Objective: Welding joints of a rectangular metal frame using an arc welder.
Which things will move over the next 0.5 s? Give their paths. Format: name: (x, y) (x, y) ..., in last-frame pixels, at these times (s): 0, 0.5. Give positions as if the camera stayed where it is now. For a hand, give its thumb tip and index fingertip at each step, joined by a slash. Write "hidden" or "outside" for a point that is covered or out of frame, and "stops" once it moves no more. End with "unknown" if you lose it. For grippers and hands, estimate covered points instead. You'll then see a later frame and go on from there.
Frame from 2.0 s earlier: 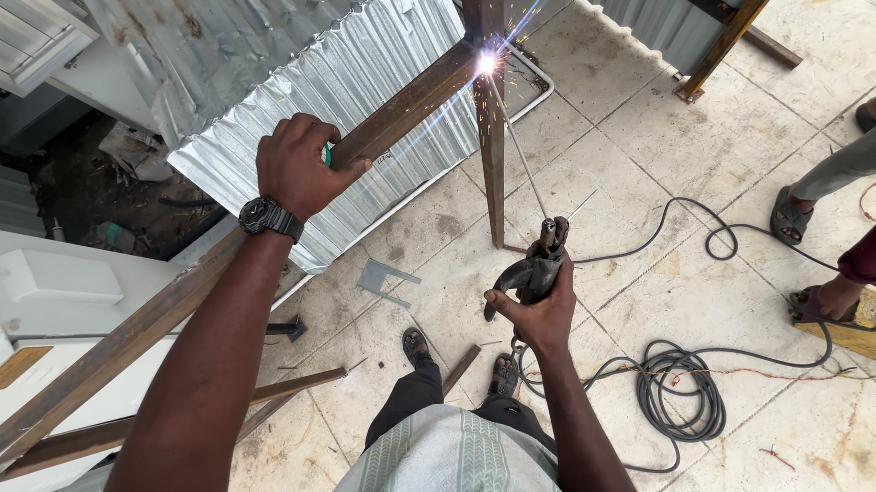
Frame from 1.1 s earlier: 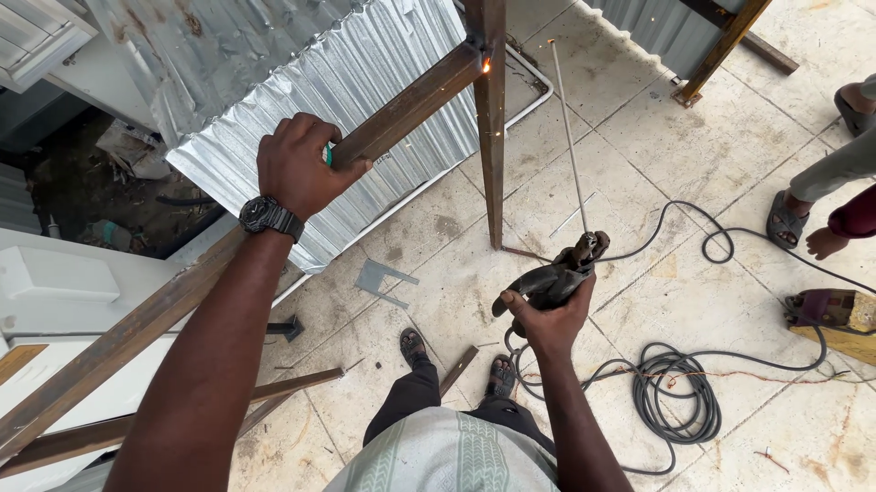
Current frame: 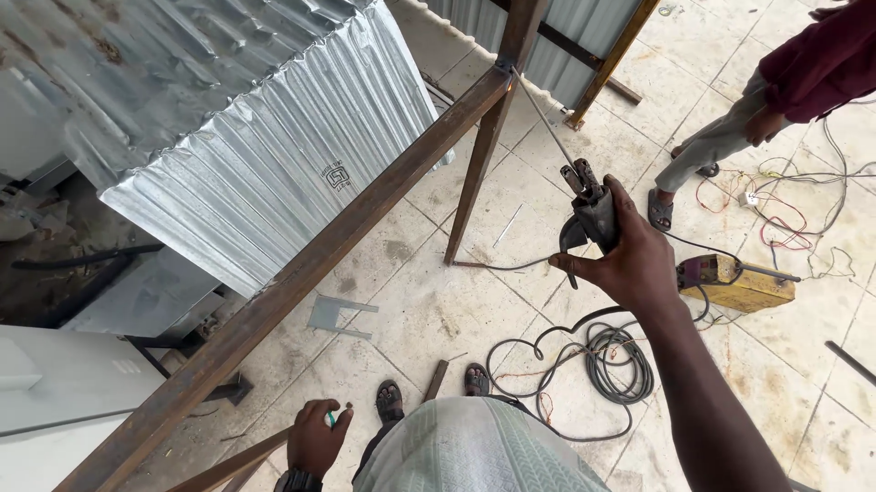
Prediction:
black electrode holder with welding rod: (594, 213) (613, 212)
left hand: (349, 412)/(335, 408) (336, 453)/(323, 460)
right hand: (553, 266)/(611, 177) (568, 263)/(634, 177)

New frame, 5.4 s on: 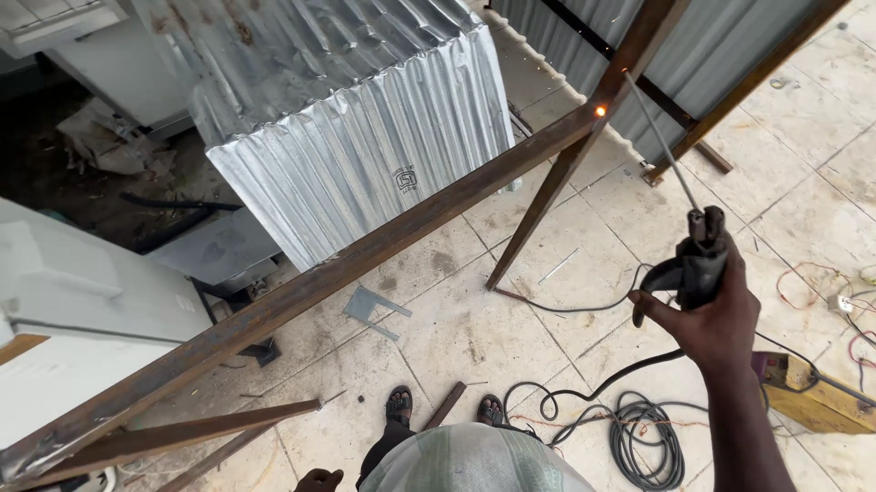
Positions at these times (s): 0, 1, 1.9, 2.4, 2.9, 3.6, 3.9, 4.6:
black electrode holder with welding rod: (699, 265) (585, 320) outside outside outside outside outside outside
small green and white object: hidden (439, 458) outside hidden hidden hidden outside outside
left hand: (344, 467)/(332, 474) (461, 455)/(445, 442) outside outside outside outside outside (31, 357)/outside
right hand: (637, 296)/(714, 231) (555, 352)/(565, 310) outside/(329, 477) outside outside outside outside outside/(239, 483)

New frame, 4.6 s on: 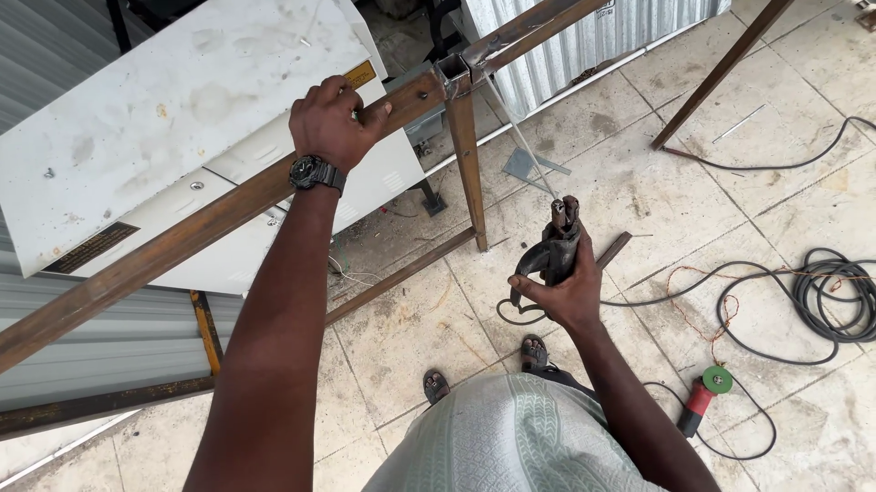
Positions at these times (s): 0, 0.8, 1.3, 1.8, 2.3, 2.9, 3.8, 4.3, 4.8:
black electrode holder with welding rod: (558, 250) (551, 249) (549, 246) (570, 253) (553, 270) (555, 257) (546, 248) (545, 248) (553, 253)
left hand: (386, 110)/(358, 116) (377, 104)/(358, 113) (378, 101)/(359, 111) (370, 107)/(352, 116) (361, 111)/(341, 116) (376, 101)/(357, 114) stops
right hand: (512, 281)/(558, 220) (505, 282)/(555, 220) (500, 278)/(553, 214) (531, 281)/(557, 220) (518, 294)/(552, 243) (509, 288)/(548, 236) (501, 279)/(546, 222) stops

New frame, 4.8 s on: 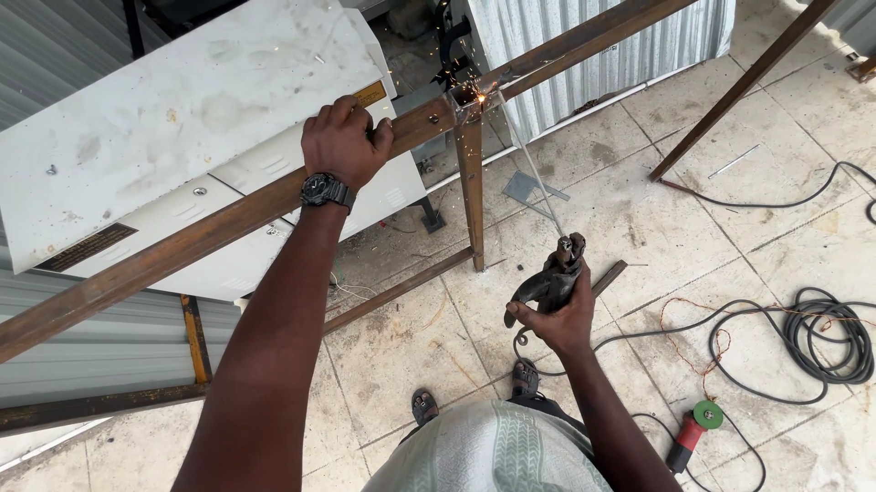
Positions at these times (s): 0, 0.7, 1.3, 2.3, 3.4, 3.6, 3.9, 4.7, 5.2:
black electrode holder with welding rod: (558, 279) (552, 275) (550, 273) (548, 273) (550, 271) (548, 273) (547, 271) (544, 268) (551, 275)

